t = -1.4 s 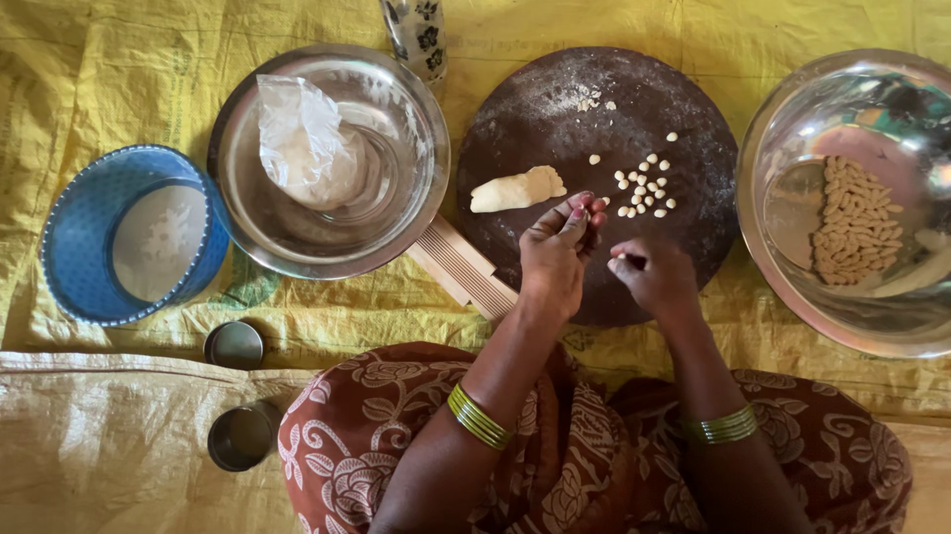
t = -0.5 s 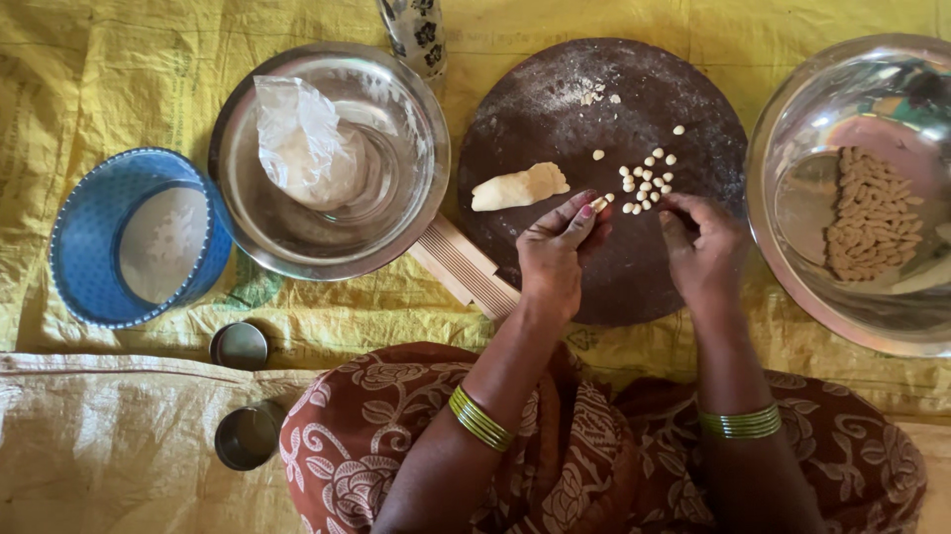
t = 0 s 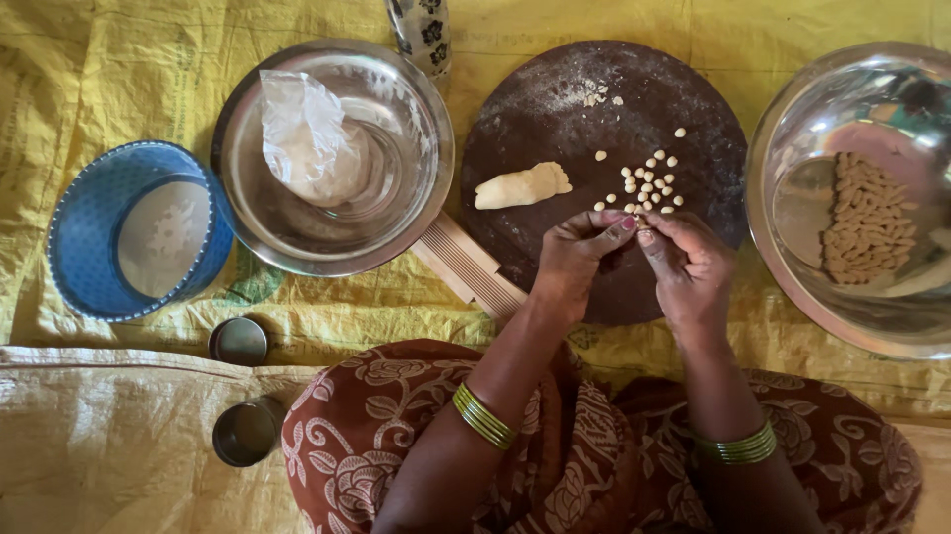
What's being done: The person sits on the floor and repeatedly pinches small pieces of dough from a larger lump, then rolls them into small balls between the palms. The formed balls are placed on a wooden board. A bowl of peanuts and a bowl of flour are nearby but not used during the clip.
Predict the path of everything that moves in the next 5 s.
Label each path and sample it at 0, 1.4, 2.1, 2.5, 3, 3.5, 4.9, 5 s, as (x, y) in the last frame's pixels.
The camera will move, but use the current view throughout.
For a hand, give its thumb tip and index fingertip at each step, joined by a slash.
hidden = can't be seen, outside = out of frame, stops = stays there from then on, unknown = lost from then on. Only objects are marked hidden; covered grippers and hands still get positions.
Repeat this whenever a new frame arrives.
small dough piece: (639, 221) (619, 263) hidden hidden hidden (574, 247) (576, 269) (579, 269)
left hand: (628, 224)/(629, 220) (567, 185)/(629, 184) (531, 195)/(615, 179) (487, 179)/(569, 152) (493, 180)/(573, 152) (499, 181)/(584, 156) (502, 189)/(577, 169) (502, 190)/(577, 172)
right hand: (644, 230)/(647, 215) (639, 262)/(637, 249) (590, 269)/(583, 231) (582, 295)/(557, 260) (582, 283)/(568, 241) (599, 278)/(572, 253) (582, 273)/(580, 256) (585, 276)/(582, 259)

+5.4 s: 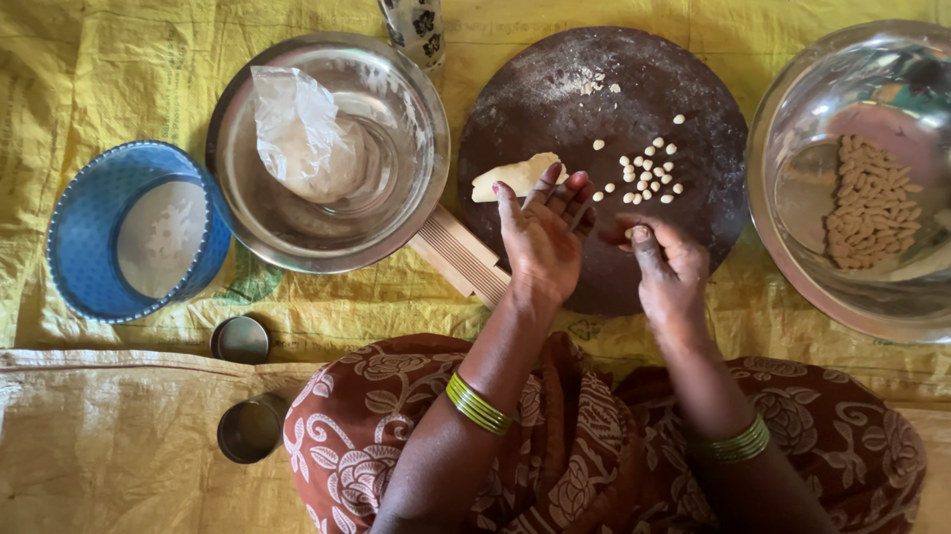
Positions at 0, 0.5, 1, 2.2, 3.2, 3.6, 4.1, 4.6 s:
ridged wooden paddle: (462, 257) (462, 257) (462, 257) (462, 257) (462, 257) (462, 257) (462, 257) (507, 296)
cluster of small dough balls: (649, 174) (649, 174) (649, 174) (633, 154) (642, 142) (614, 147) (651, 148) (651, 148)
left hand: (493, 187)/(561, 166) (490, 189)/(556, 167) (490, 188)/(555, 167) (512, 170)/(555, 167) (494, 165)/(542, 155) (470, 171)/(528, 151) (412, 157)/(468, 126) (401, 202)/(436, 181)
right hand: (634, 232)/(625, 222) (641, 230)/(639, 220) (638, 232)/(645, 211) (643, 164)/(665, 135) (685, 139)/(696, 103) (621, 144)/(619, 126) (638, 202)/(632, 193) (511, 309)/(521, 279)

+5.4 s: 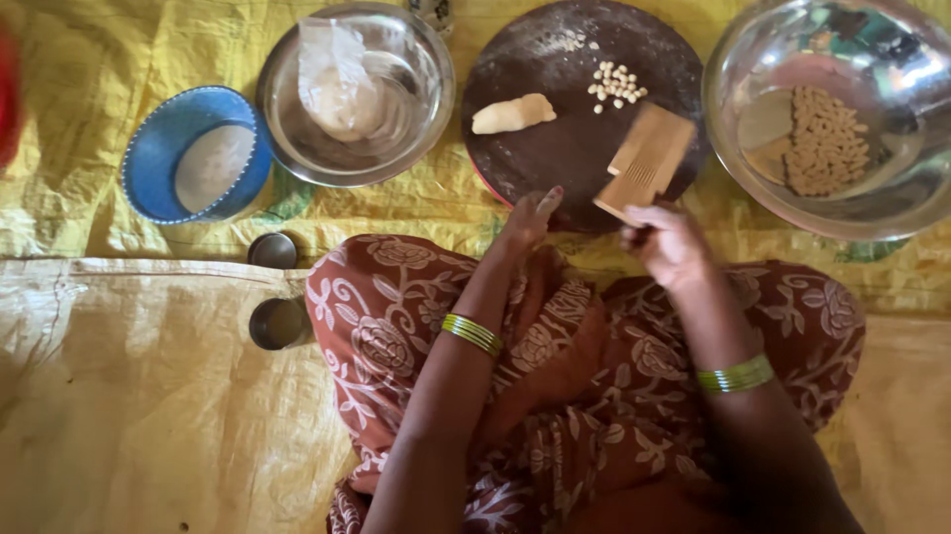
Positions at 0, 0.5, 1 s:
ridged wooden paddle: (646, 162) (607, 165) (592, 163)
left hand: (558, 190)/(557, 205) (547, 180)/(548, 196) (550, 164)/(551, 169)
right hand: (634, 210)/(639, 213) (594, 228)/(586, 224) (597, 213)/(588, 211)

